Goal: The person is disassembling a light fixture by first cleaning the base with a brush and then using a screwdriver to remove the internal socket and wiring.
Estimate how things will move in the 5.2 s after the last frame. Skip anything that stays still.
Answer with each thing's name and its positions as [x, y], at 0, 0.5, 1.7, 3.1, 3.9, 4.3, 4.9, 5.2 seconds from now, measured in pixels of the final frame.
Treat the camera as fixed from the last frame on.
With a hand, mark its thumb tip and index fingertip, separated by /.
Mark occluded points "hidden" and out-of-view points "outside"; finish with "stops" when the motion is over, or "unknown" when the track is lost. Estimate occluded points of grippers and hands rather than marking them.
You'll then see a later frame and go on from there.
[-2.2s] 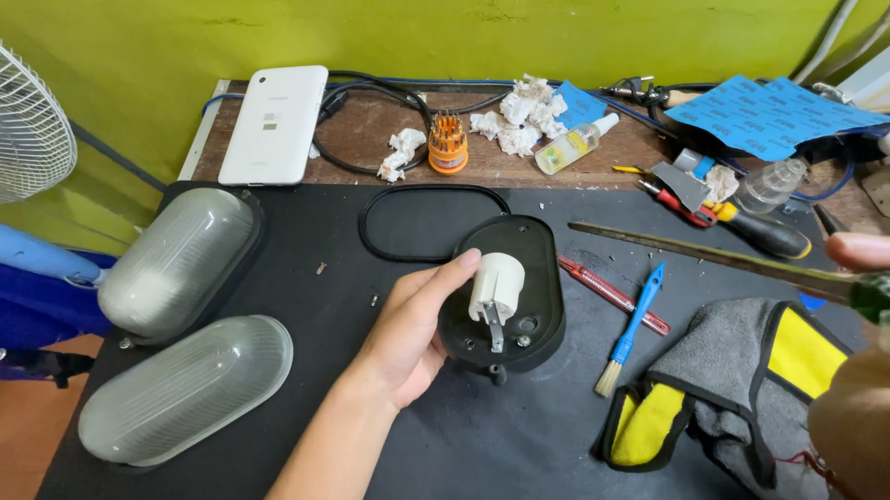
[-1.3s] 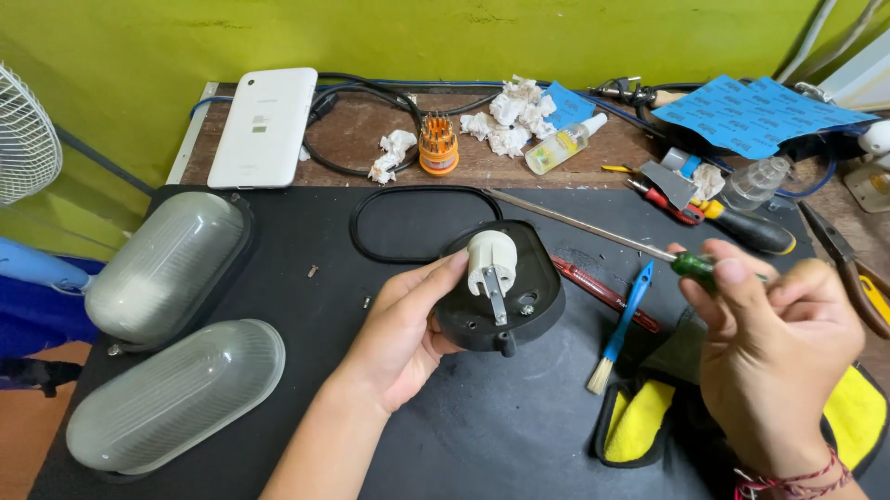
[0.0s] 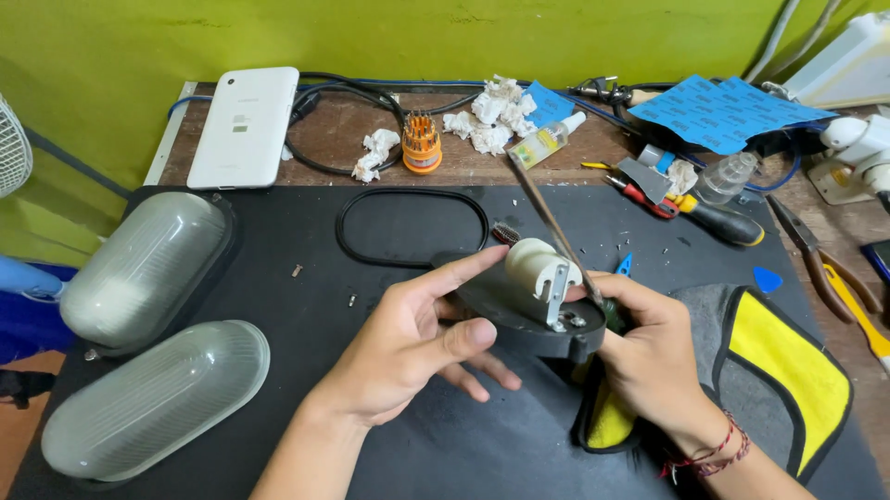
black oval lamp base with white socket: [526, 299] [520, 289] [516, 320] [515, 327] [518, 325] [483, 295] [454, 266] [484, 278]
long green-handled screwdriver: [569, 253] [588, 260] [665, 240] [651, 240] [649, 238] [671, 224] [753, 199] [777, 195]
left hand: [492, 328]/[503, 248] [514, 325]/[470, 227] [516, 411]/[511, 235] [515, 365]/[526, 250] [517, 364]/[523, 247] [505, 351]/[477, 225] [478, 333]/[426, 201] [496, 335]/[454, 210]
right hand: [568, 315]/[567, 300] [543, 346]/[571, 322] [559, 367]/[635, 352] [567, 350]/[632, 345] [564, 344]/[629, 344] [591, 307]/[649, 316] [759, 225]/[794, 212] [815, 214]/[873, 201]

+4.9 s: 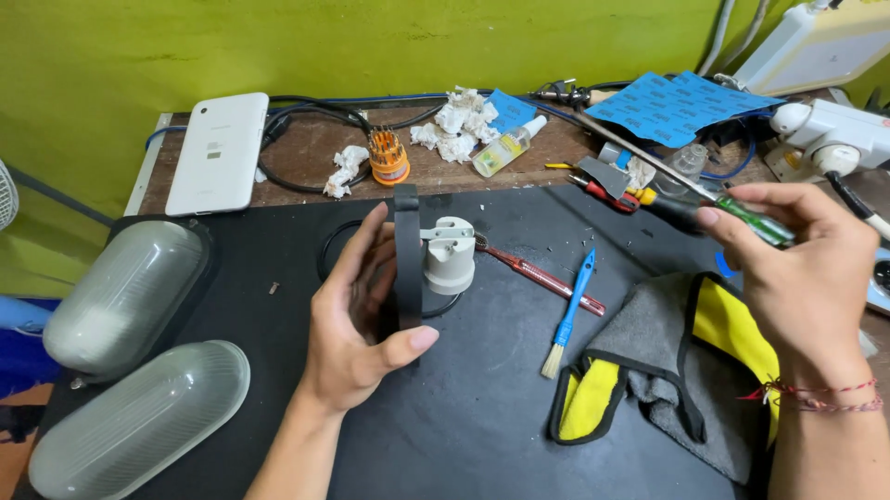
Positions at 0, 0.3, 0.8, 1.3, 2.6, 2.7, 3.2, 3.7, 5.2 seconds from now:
black oval lamp base with white socket: [406, 271] [438, 280] [440, 305] [455, 303] [451, 301] [450, 301] [446, 296] [442, 298] [439, 286]
long green-handled screwdriver: [694, 186] [714, 181] [751, 200] [734, 207] [732, 212] [730, 216] [701, 234] [661, 244] [616, 256]
left hand: [428, 332]/[378, 211] [455, 333]/[402, 218] [472, 337]/[424, 246] [476, 331]/[447, 254] [471, 325]/[435, 246] [473, 329]/[432, 242] [471, 331]/[421, 234] [453, 346]/[441, 238] [465, 321]/[427, 248]
right hand: [701, 210]/[732, 196] [749, 196]/[800, 181] [825, 188]/[825, 170] [787, 184]/[835, 161] [797, 189]/[841, 163] [801, 194]/[847, 167] [767, 207]/[799, 194] [697, 217]/[740, 214] [631, 271]/[633, 240]

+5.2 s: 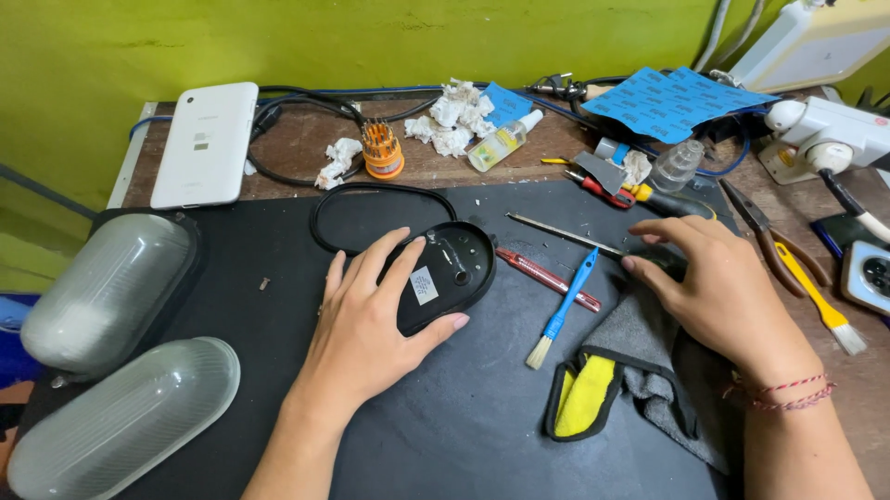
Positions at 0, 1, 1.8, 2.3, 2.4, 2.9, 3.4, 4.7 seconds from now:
black oval lamp base with white socket: [434, 281] [433, 278] [433, 278] [433, 278] [432, 280] [412, 293] [411, 290] [413, 284]
long green-handled screwdriver: [612, 251] [575, 235] stops
small red-handled screwdriver: [599, 189] hidden [547, 159] [520, 196] [515, 197] [549, 218] [499, 273] [509, 267]
left hand: [460, 317]/[422, 242] [458, 319]/[423, 242] [458, 321]/[423, 241] [456, 321]/[424, 239] [456, 323]/[423, 241] [445, 336]/[384, 220] [453, 338]/[381, 227] [452, 324]/[379, 222]
right hand: [628, 266]/[630, 236] [572, 181]/[579, 177] [555, 166]/[557, 158] [510, 211]/[515, 207] [506, 208]/[516, 206] [512, 229]/[514, 235] [487, 291]/[490, 282] [475, 291]/[481, 273]

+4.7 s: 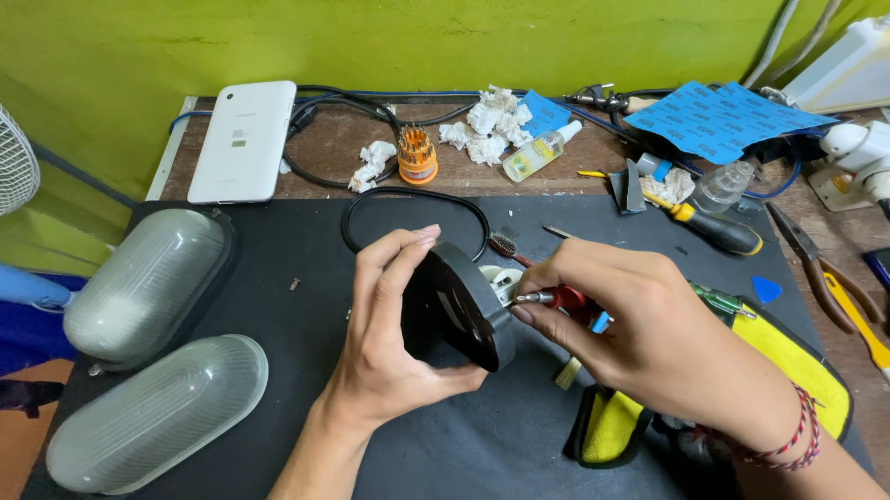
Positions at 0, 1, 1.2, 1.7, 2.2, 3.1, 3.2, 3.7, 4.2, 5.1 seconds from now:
black oval lamp base with white socket: [458, 304] [442, 293] [436, 287] [436, 292] [441, 294] [445, 294] [445, 294] [447, 299] [451, 299] [456, 305]
small red-handled screwdriver: [567, 299] [604, 287] [603, 247] [639, 208] [589, 244] [584, 268] [584, 269] [580, 273] [570, 291] [584, 267]
left hand: [492, 346]/[429, 240] [487, 339]/[412, 232] [487, 332]/[398, 226] [488, 348]/[406, 224] [489, 350]/[407, 225] [491, 350]/[413, 228] [491, 350]/[413, 228] [491, 349]/[417, 230] [498, 347]/[420, 233] [494, 349]/[425, 233]
right hand: [523, 317]/[530, 299] [566, 305]/[574, 288] [584, 274]/[608, 224] [619, 219]/[674, 143] [576, 250]/[602, 215] [564, 277]/[594, 248] [564, 278]/[594, 248] [557, 291]/[584, 246] [536, 315]/[576, 269] [553, 284]/[578, 229]

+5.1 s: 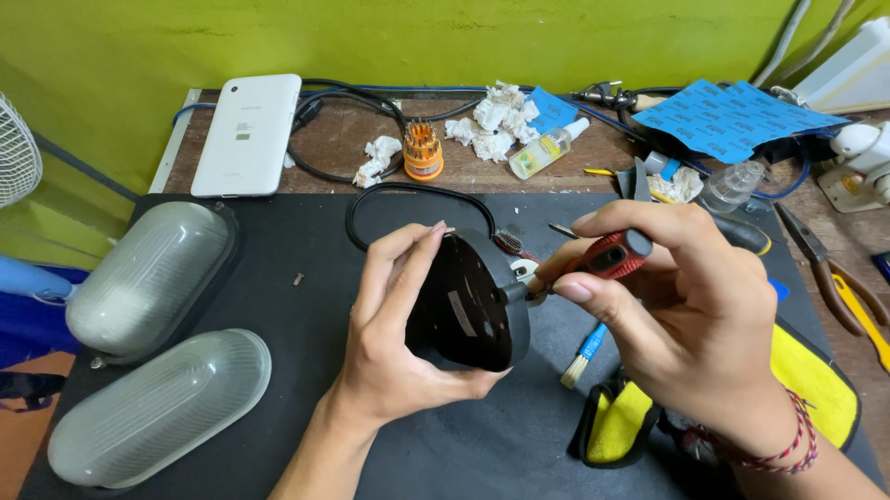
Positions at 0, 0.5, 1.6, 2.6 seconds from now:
small red-handled screwdriver: [598, 262] [593, 266] [577, 284] [577, 290]
right hand: [566, 280]/[593, 224] [553, 293]/[595, 241] [599, 293]/[593, 244] [609, 284]/[601, 247]

